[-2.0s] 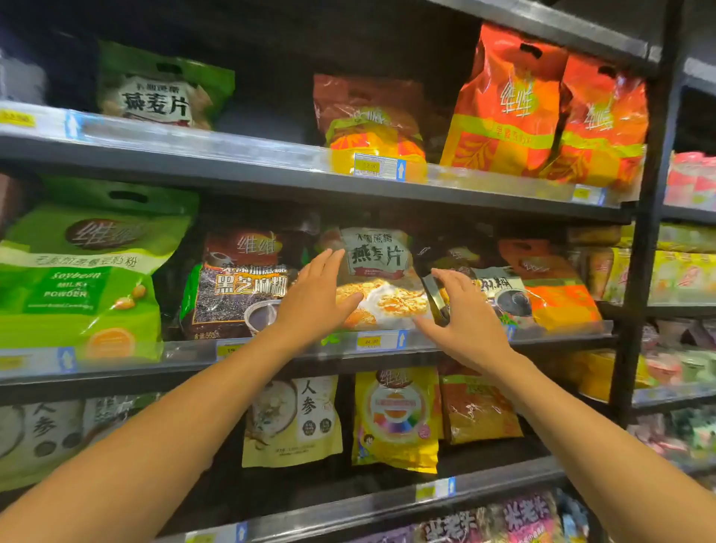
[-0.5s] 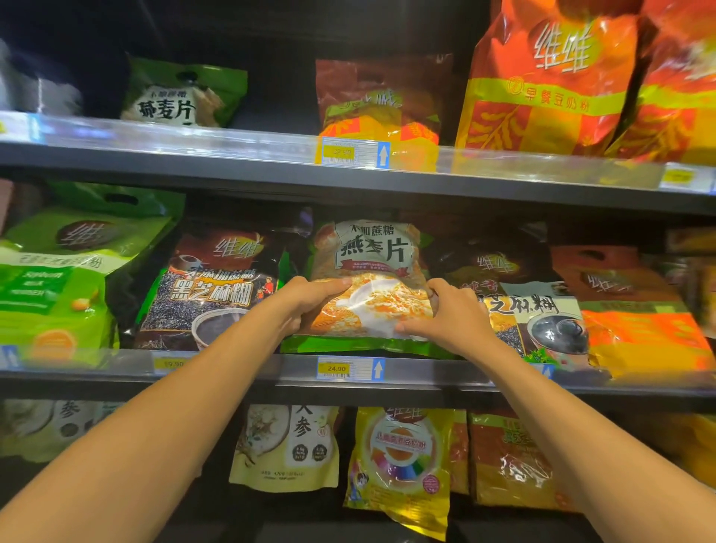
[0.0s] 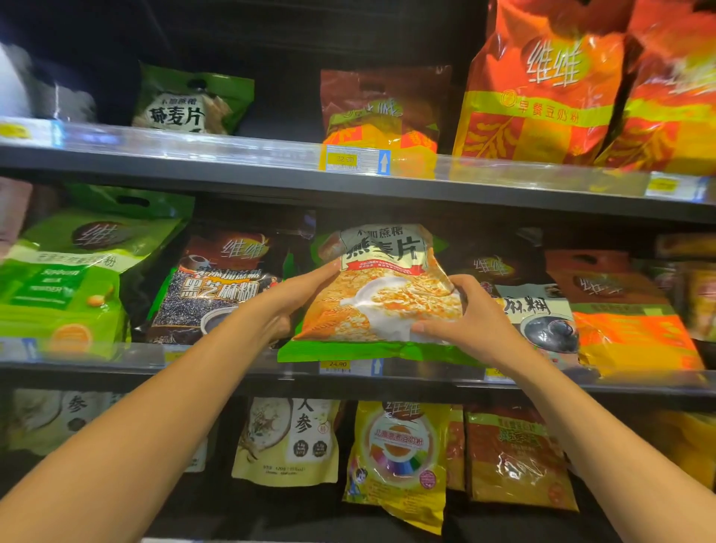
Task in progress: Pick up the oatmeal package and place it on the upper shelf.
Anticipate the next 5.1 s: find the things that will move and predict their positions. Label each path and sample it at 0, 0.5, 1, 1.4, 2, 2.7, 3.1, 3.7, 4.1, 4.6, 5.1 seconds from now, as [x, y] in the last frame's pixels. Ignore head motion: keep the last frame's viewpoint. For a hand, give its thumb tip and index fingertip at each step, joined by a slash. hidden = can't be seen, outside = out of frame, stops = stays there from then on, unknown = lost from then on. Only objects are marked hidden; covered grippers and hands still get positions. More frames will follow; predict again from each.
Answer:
green and orange oatmeal bag: [378, 291] [393, 300] [389, 319] [326, 342] [105, 336] [2, 227] [35, 164] [65, 81] [103, 61] [114, 70] [125, 91]
left hand: [345, 263]/[353, 284] [362, 268]/[360, 287] [357, 292]/[354, 292] [281, 322]/[280, 310] [8, 325]/[39, 298] outside outside [18, 28]/[49, 66] [66, 16]/[74, 45] [85, 38]/[82, 63] [87, 64]/[82, 81]
right hand: [414, 329]/[439, 286] [430, 358]/[460, 296] [425, 412]/[453, 334] [360, 435]/[396, 362] [116, 483]/[182, 403] [14, 318]/[74, 277] [47, 212]/[88, 194] [37, 77]/[114, 113] [100, 54]/[148, 84] [108, 82]/[159, 100] [111, 117]/[173, 119]

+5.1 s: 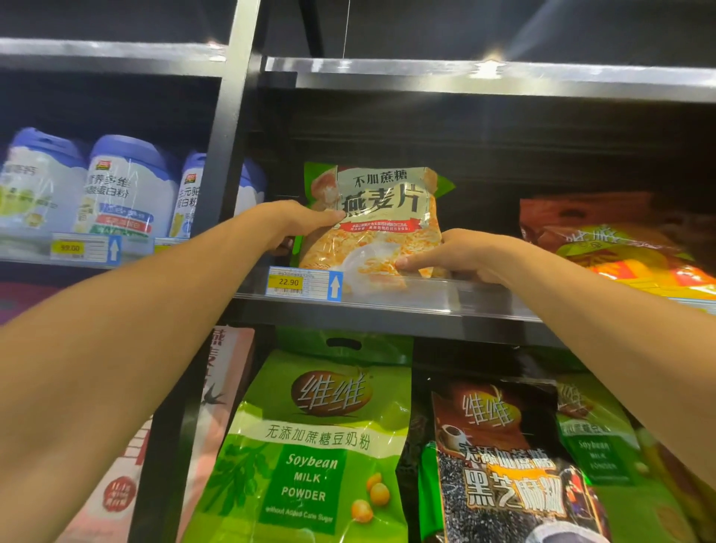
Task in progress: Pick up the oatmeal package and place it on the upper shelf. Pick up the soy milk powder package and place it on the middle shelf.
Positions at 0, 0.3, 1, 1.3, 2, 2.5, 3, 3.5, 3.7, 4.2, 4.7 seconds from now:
left hand: [349, 209]/[314, 220] [351, 231]/[328, 236] [349, 251]/[329, 241] [349, 251]/[332, 247] [343, 248]/[322, 242] [360, 231]/[335, 193] [414, 298]/[397, 235] [369, 420]/[344, 348] [324, 442]/[294, 369] [282, 413]/[239, 372] [261, 413]/[236, 398]
right hand: [390, 265]/[410, 257] [401, 269]/[415, 260] [390, 282]/[406, 271] [390, 283]/[403, 273] [400, 274]/[422, 260] [427, 248]/[449, 232] [514, 300]/[521, 244] [551, 456]/[542, 371] [501, 518]/[494, 421] outside/[423, 451] outside/[392, 494]

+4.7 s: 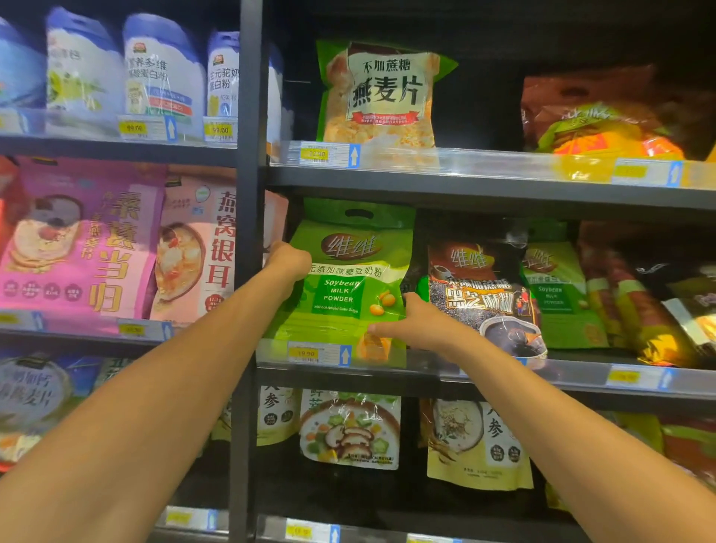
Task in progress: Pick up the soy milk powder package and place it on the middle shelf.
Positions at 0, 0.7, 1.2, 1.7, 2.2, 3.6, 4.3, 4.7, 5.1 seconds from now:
green soy milk powder bag: [345, 286] [344, 277] [355, 271] [363, 283] [378, 294] outside [670, 329] [642, 297] [623, 291]
left hand: [301, 259]/[280, 252] [326, 255]/[296, 248] [337, 240]/[307, 242] [324, 252]/[319, 255] [323, 260]/[330, 262] [663, 362]/[669, 363] [614, 298]/[616, 298] [597, 275]/[594, 273] [583, 270]/[582, 264]
right hand: [366, 329]/[396, 305] [372, 307]/[388, 277] [393, 268]/[402, 261] [408, 294]/[408, 293] [436, 329]/[434, 320] outside outside [710, 313]/[688, 303] [671, 305]/[656, 296]

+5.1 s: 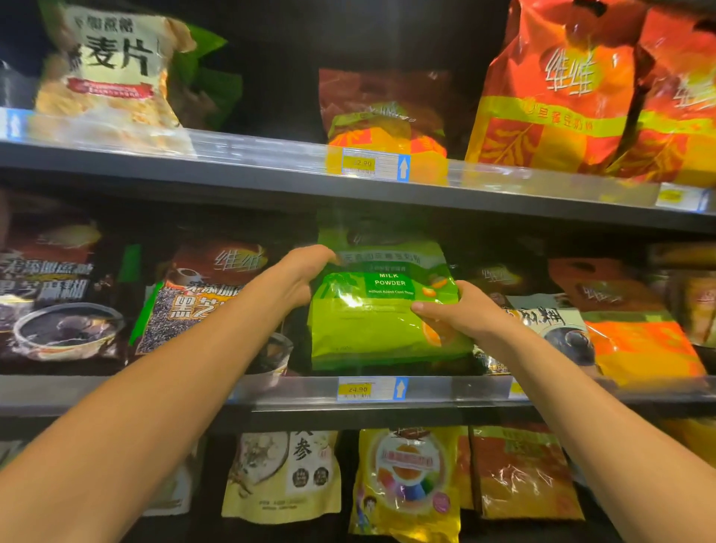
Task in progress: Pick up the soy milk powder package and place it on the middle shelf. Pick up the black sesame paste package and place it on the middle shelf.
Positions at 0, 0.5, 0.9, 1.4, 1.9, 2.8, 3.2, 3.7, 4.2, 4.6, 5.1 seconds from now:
green soy milk powder bag: [386, 293] [376, 305] [378, 309] [378, 306] [375, 300] stops
left hand: [343, 272]/[347, 265] [350, 291]/[340, 285] [353, 352]/[362, 308] [347, 371]/[329, 370] [330, 355]/[325, 358] [340, 347]/[341, 323] [334, 322]/[345, 311] [334, 324]/[350, 301] [277, 308]/[287, 274] [189, 277]/[180, 239] [174, 264]/[177, 273]
right hand: [408, 307]/[422, 298] [397, 344]/[419, 322] [415, 367]/[431, 321] [411, 375]/[435, 329] [399, 364]/[426, 333] [401, 360]/[427, 319] [409, 342]/[423, 303] [414, 336]/[418, 297] [376, 332]/[385, 289] [277, 324]/[314, 275] [218, 350]/[292, 303]

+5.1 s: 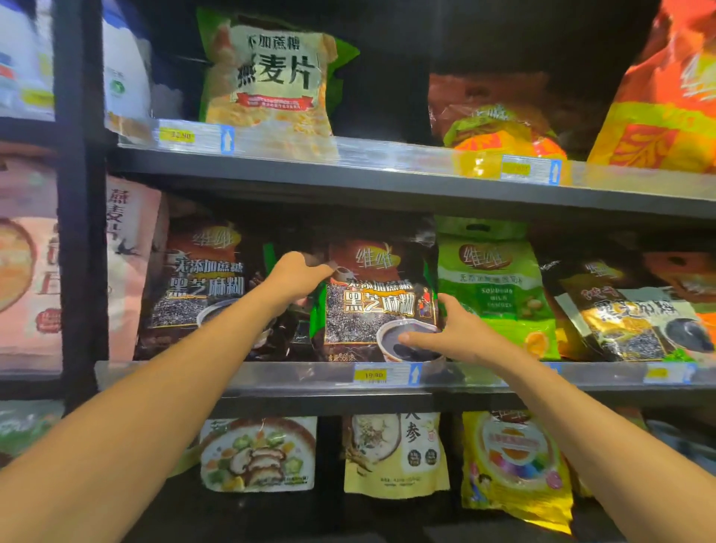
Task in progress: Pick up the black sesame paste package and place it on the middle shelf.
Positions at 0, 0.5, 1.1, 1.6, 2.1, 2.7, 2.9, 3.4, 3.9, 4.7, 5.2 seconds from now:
dark sesame paste bag with green edges: [375, 302] [376, 298] [362, 283] [271, 282] [243, 281] [239, 297] [238, 298] [229, 295] stops
left hand: [335, 263]/[328, 270] [335, 260]/[329, 260] [314, 232]/[307, 240] [217, 226]/[219, 238] [189, 231]/[196, 233] [202, 279]/[178, 235] [197, 318]/[170, 250] [189, 333]/[160, 263] [187, 334]/[166, 267] [387, 338]/[361, 283] [648, 377]/[602, 308]
right hand: [399, 339]/[433, 297] [400, 334]/[429, 291] [390, 298]/[398, 292] [296, 295]/[314, 278] [261, 299]/[297, 281] [262, 341]/[284, 311] [264, 346]/[274, 320] [252, 349]/[262, 319] [248, 351]/[264, 314] [451, 347]/[463, 297] outside

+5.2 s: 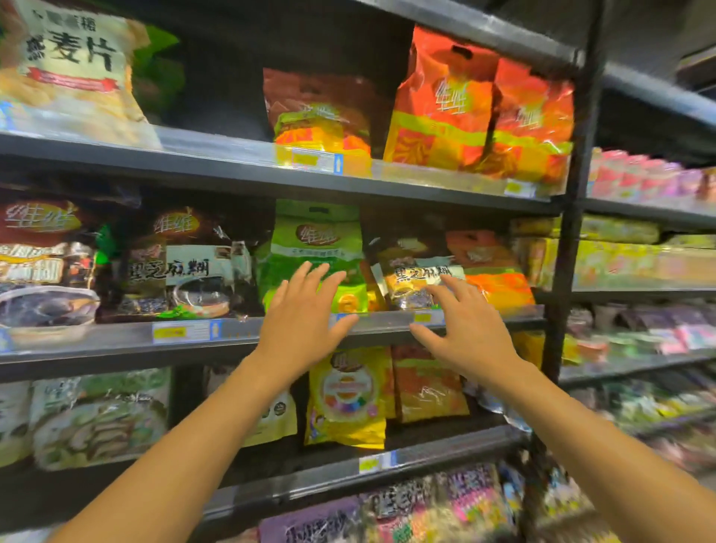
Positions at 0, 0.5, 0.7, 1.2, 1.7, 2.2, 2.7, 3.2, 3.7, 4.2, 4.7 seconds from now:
brown and gold sesame paste bag: [416, 272] [416, 272] [416, 272] [421, 277] [428, 268] [442, 269] [461, 281] [459, 310] [409, 319] [305, 331] [217, 342]
left hand: [356, 312]/[339, 267] [405, 283]/[381, 250] [406, 281]/[384, 251] [401, 291]/[384, 260] [397, 266]/[385, 268] [401, 264]/[407, 272] [411, 281]/[417, 285] [400, 305]/[413, 309] [344, 317]/[360, 318] [223, 326]/[249, 327] [155, 329]/[164, 334]
right hand: [411, 322]/[427, 286] [467, 304]/[483, 279] [461, 297]/[478, 274] [445, 290]/[454, 292] [452, 266]/[459, 264] [472, 265]/[479, 266] [494, 293]/[495, 287] [490, 346]/[486, 329] [443, 356]/[435, 337] [341, 370]/[338, 351] [247, 379]/[251, 363]

